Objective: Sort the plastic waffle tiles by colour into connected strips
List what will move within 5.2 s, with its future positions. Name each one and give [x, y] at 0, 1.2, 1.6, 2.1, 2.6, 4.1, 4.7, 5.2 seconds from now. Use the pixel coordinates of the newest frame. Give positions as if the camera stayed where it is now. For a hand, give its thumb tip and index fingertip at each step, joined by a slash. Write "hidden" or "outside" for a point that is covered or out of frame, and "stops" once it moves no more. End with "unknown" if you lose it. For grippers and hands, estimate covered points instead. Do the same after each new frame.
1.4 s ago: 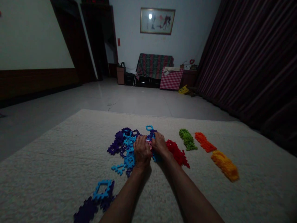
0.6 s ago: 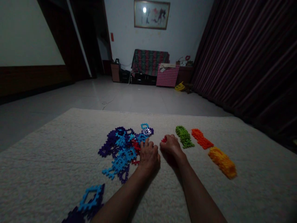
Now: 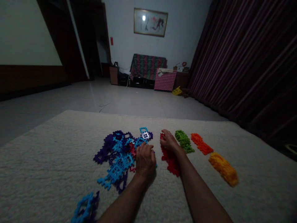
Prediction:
right hand: [162, 138]/[161, 131] [165, 134]/[167, 133] [169, 142]/[169, 144] [164, 149]/[163, 149] [167, 147]/[165, 148] [182, 145]/[191, 139] [180, 142]/[190, 137] [180, 142]/[191, 136]

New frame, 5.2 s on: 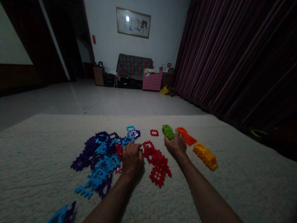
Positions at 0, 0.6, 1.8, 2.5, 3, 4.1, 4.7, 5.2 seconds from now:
green waffle tile: hidden hidden [175, 146] [175, 146] [174, 145] [174, 145] [177, 155] [178, 156]
right hand: [167, 137]/[176, 130] [166, 136]/[175, 130] [148, 147]/[149, 144] [173, 144]/[177, 137] [170, 146]/[175, 141] [172, 142]/[177, 134] [172, 157]/[177, 146] [177, 158]/[176, 152]

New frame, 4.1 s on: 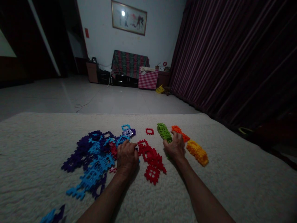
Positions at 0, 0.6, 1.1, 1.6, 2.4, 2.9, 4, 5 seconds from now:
green waffle tile: [168, 143] [171, 152] [173, 153] [172, 149] [172, 142] [169, 140] [174, 145] [174, 145]
red open waffle tile: hidden hidden hidden hidden hidden [143, 146] [147, 140] [150, 126]
left hand: [134, 149]/[137, 146] [134, 149]/[137, 146] [134, 149]/[138, 146] [134, 149]/[137, 146] [134, 149]/[137, 146] [133, 150]/[137, 147] [130, 147]/[133, 137] [132, 149]/[136, 142]
right hand: [167, 140]/[171, 132] [167, 155]/[171, 144] [171, 156]/[170, 149] unknown

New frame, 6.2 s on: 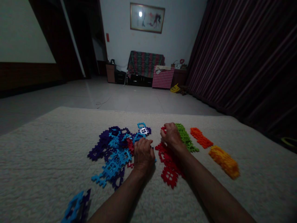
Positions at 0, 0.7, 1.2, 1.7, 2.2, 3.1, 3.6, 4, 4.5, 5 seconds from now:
red open waffle tile: hidden [163, 152] [161, 149] [166, 132] [166, 131] [165, 128] [167, 130] [167, 130] [167, 130] hidden
red solid waffle tile: hidden hidden hidden [168, 156] [168, 156] [168, 156] [168, 156] [168, 155] [167, 146] [166, 135]
right hand: [163, 131]/[164, 128] [166, 152]/[164, 146] [167, 154]/[160, 150] [172, 138]/[168, 138] unknown

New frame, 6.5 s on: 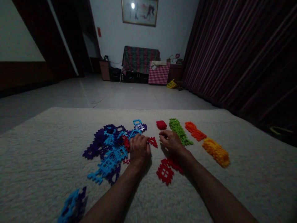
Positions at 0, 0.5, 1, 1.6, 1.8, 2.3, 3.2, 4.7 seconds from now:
red waffle tile: [126, 143] [126, 143] [126, 143] [134, 143] [133, 139] [133, 136] [147, 137] [162, 126]
left hand: [146, 143]/[150, 140] [177, 181]/[179, 170] [145, 143]/[146, 137] [133, 146]/[133, 143] [133, 141]/[137, 138] [130, 138]/[131, 127] [140, 139]/[149, 134] [140, 140]/[147, 132]
right hand: [161, 136]/[158, 137] [161, 136]/[158, 135] [159, 136]/[157, 136] [159, 137]/[156, 137] [159, 137]/[156, 137] [159, 137]/[156, 137] [148, 142]/[145, 136] [159, 129]/[163, 126]

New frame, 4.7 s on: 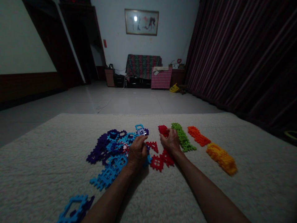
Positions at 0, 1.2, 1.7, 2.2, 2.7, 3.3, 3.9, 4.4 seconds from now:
red waffle tile: [126, 149] [128, 152] [132, 146] [146, 143] [146, 141] [165, 132] stops
left hand: [142, 145]/[149, 137] [124, 145]/[126, 144] [138, 140]/[138, 135] [143, 140]/[143, 135] [144, 142]/[144, 133] [140, 136]/[138, 131] [128, 137]/[130, 135] [126, 152]/[133, 145]
right hand: [161, 134]/[165, 131] [154, 145]/[152, 146] [153, 144]/[152, 146] [144, 146]/[143, 141] [143, 147]/[143, 139] [164, 136]/[167, 130] [156, 139]/[154, 137] [138, 166]/[134, 147]

